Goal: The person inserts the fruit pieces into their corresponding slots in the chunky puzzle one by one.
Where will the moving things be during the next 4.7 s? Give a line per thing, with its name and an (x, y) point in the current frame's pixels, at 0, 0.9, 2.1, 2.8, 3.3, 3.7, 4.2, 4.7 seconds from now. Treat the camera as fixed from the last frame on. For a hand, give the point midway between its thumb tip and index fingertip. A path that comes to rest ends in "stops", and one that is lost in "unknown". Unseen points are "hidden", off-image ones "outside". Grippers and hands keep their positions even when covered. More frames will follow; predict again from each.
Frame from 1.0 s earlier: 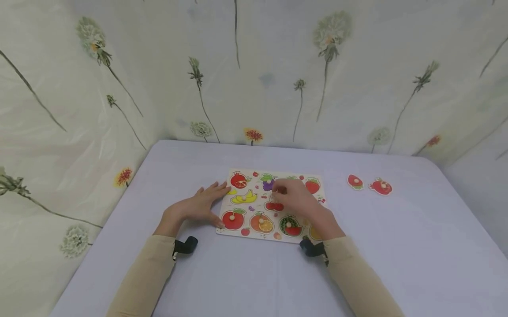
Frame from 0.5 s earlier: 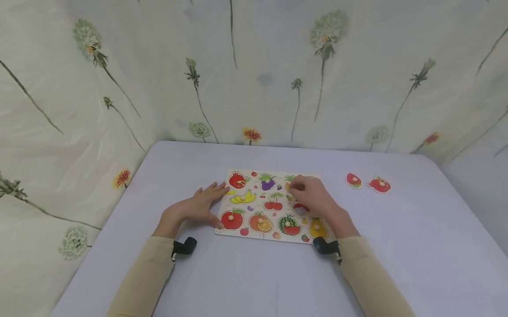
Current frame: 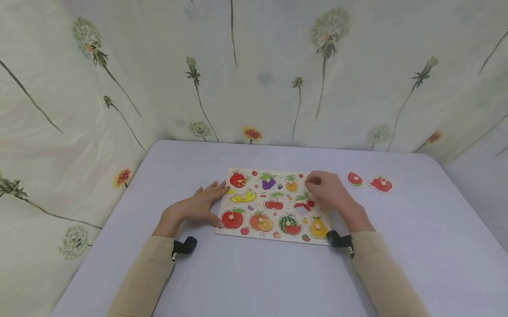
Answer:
red strawberry puzzle piece: (355, 180) hidden hidden (344, 177) (336, 179) (325, 182) (314, 185) (311, 184)
right hand: (313, 183) (357, 175) unknown

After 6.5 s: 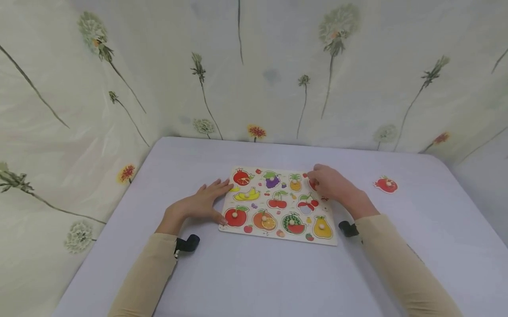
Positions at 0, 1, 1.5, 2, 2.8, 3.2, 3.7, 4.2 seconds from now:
right hand: (320, 187) (337, 178) (352, 177) (376, 179) (382, 180) (391, 185) (389, 189) unknown

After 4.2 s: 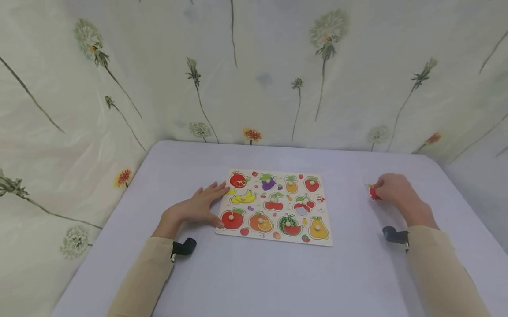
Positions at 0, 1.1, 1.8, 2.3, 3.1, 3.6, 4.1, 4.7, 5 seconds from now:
red pomegranate puzzle piece: hidden (361, 192) (356, 191) (343, 189) (312, 186) (293, 187) (284, 190) (276, 191) (275, 191)

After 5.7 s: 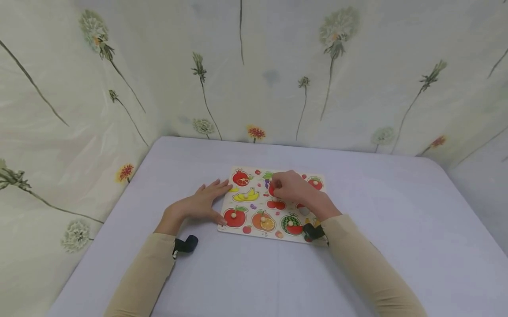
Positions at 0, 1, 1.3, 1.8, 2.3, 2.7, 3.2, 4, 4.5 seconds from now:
red pomegranate puzzle piece: (274, 188) (276, 185) (269, 182) (255, 181) (247, 182) (243, 180) (239, 178) stops
right hand: (283, 192) (284, 187) (279, 184) (265, 183) (256, 183) (253, 180) (249, 177) (247, 177) (256, 172)

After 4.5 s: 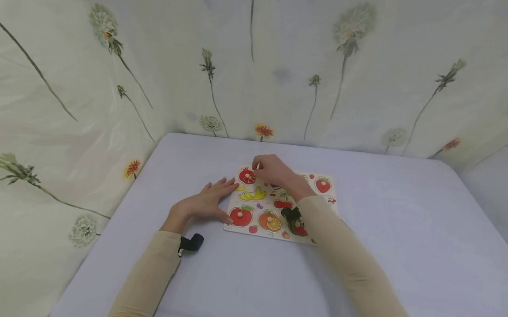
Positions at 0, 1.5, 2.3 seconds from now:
right hand: (263, 171) (283, 180) (284, 179)

